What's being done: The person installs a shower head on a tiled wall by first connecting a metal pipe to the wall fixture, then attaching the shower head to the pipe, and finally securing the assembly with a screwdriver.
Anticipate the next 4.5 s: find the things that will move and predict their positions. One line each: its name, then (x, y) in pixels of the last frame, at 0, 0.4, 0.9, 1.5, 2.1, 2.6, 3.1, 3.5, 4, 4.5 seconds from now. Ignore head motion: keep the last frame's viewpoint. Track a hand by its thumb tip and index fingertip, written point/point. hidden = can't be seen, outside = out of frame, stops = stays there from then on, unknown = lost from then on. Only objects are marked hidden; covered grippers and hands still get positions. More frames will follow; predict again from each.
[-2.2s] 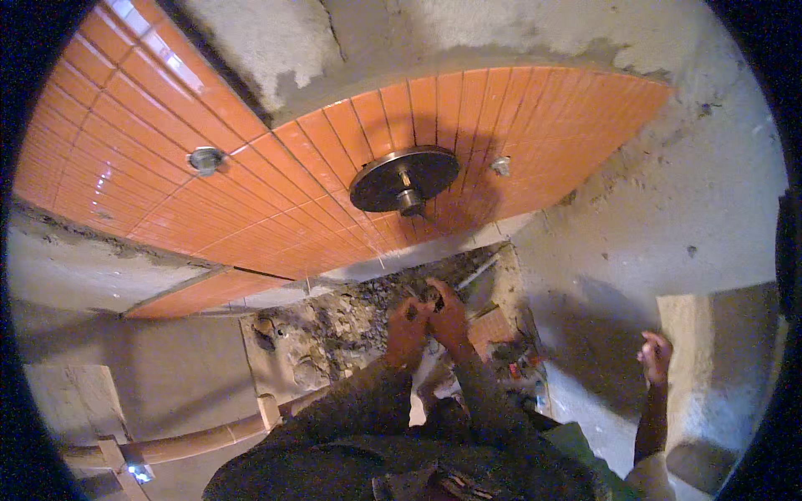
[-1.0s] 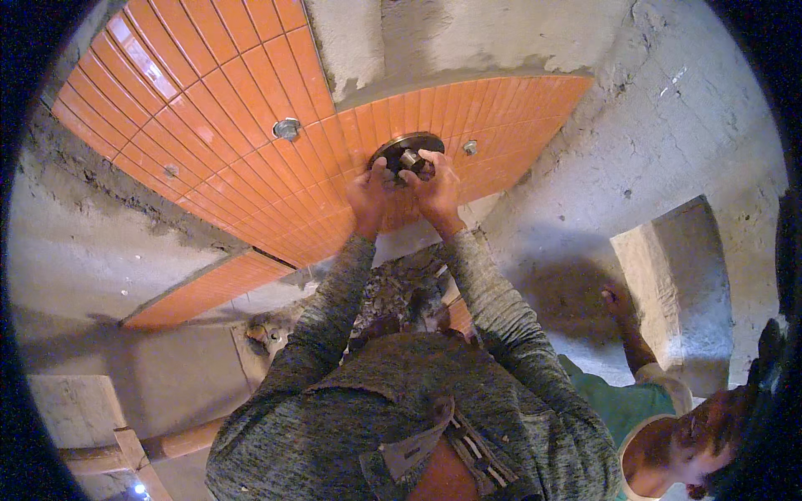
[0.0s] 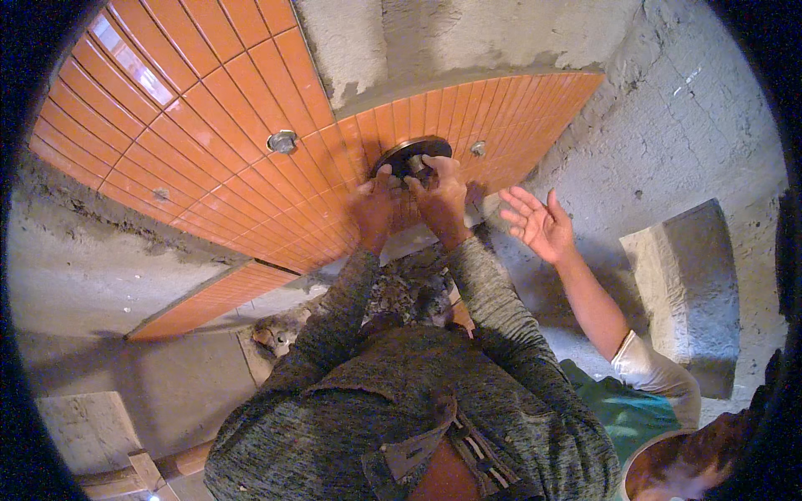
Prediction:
left hand: (390, 169)/(394, 186) (388, 168)/(396, 182) (387, 167)/(397, 185) (385, 167)/(397, 179) (373, 188)/(380, 205) (380, 177)/(390, 181) (382, 169)/(392, 168) (385, 161)/(400, 159) (392, 160)/(405, 161) (388, 158)/(391, 154)
right hand: (410, 181)/(426, 159) (411, 178)/(421, 155) (407, 177)/(424, 155) (405, 176)/(426, 149) (408, 169)/(432, 154) (406, 170)/(432, 151) (412, 165)/(430, 166) (412, 165)/(435, 158) (413, 160)/(430, 161) (410, 171)/(432, 152)

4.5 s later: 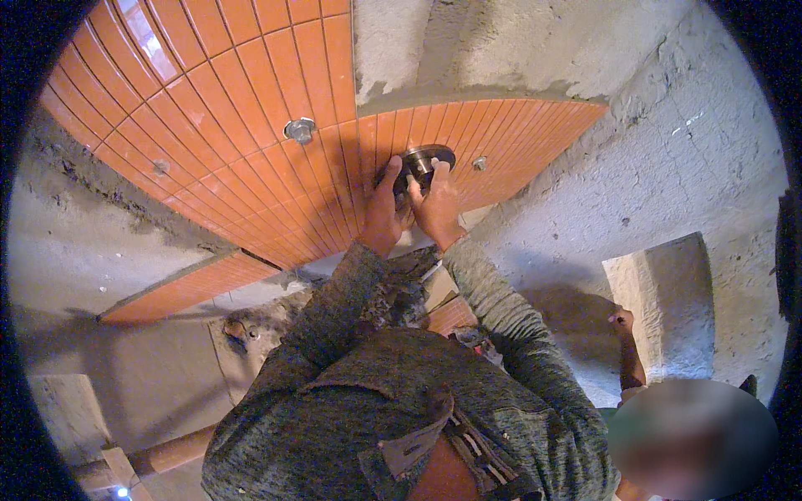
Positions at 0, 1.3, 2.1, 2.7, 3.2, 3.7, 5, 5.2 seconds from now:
short chrome metal pipe sleeve: (421, 168) (435, 177) (453, 170) (454, 164) (436, 174) (422, 175) stops
left hand: (394, 161)/(396, 157) (396, 164)/(400, 169) (397, 164)/(402, 166) (394, 157)/(403, 155) (406, 156)/(408, 160) stops
right hand: (410, 177)/(434, 160) (425, 183)/(439, 176) (430, 159)/(453, 163) (425, 155)/(451, 154) (422, 180)/(438, 164) (405, 183)/(429, 164) stops

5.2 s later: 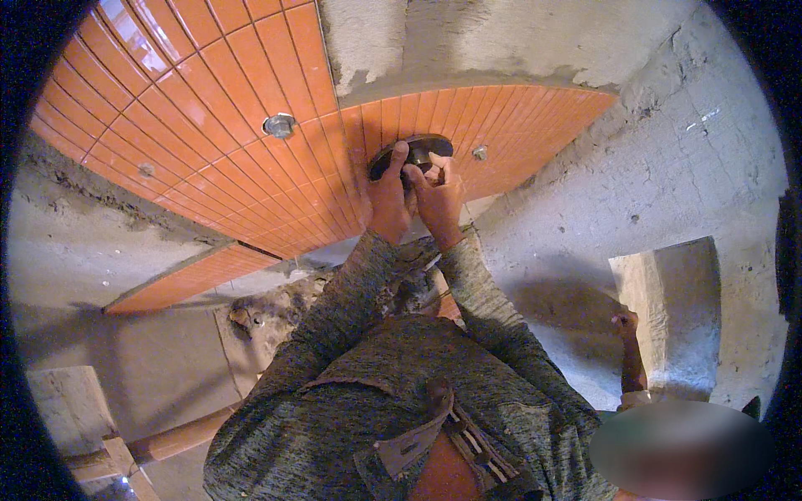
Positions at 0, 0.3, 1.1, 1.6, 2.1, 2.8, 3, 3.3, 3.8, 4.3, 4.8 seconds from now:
short chrome metal pipe sleeve: (421, 160) (422, 162) (417, 160) (430, 173) (433, 177) (427, 165) (424, 160) (426, 159) (424, 156) (427, 160) (419, 162)
left hand: (400, 147)/(409, 151) (406, 152)/(406, 155) (399, 145)/(409, 149) (401, 147)/(414, 150) (405, 151)/(413, 157) (406, 150)/(411, 154) (407, 151)/(413, 156) (408, 152)/(413, 159) (406, 152)/(414, 156) (395, 172)/(406, 182) (401, 198)/(402, 197)
right hand: (406, 169)/(429, 158) (404, 169)/(427, 155) (411, 160)/(412, 171) (421, 187)/(426, 167) (424, 192)/(432, 171) (419, 172)/(429, 168) (418, 168)/(425, 168) (416, 165)/(423, 167) (417, 161)/(420, 169) (411, 167)/(435, 160) (408, 175)/(435, 152)

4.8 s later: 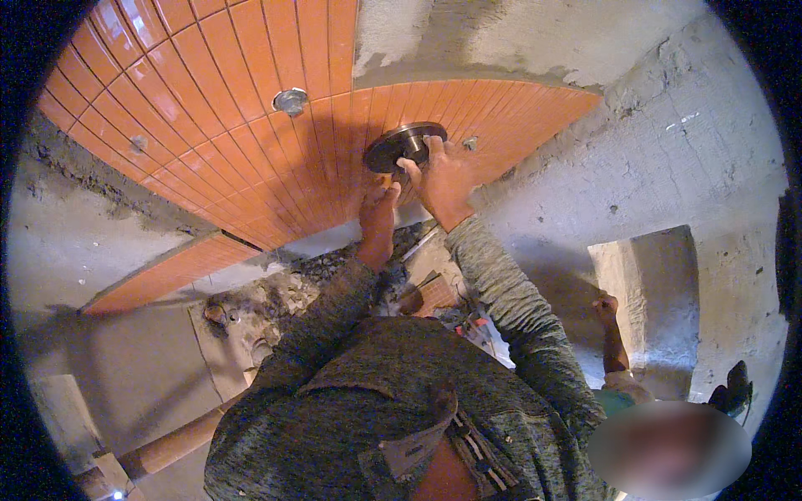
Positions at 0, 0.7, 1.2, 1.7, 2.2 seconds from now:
left hand: (393, 185)/(392, 185) (362, 209)/(363, 210) (371, 222)/(372, 226) (354, 227)/(356, 226) (359, 219)/(362, 219)
right hand: (405, 162)/(432, 141) (404, 148)/(435, 144) (415, 137)/(417, 150) (428, 136)/(412, 147) (422, 140)/(405, 147)

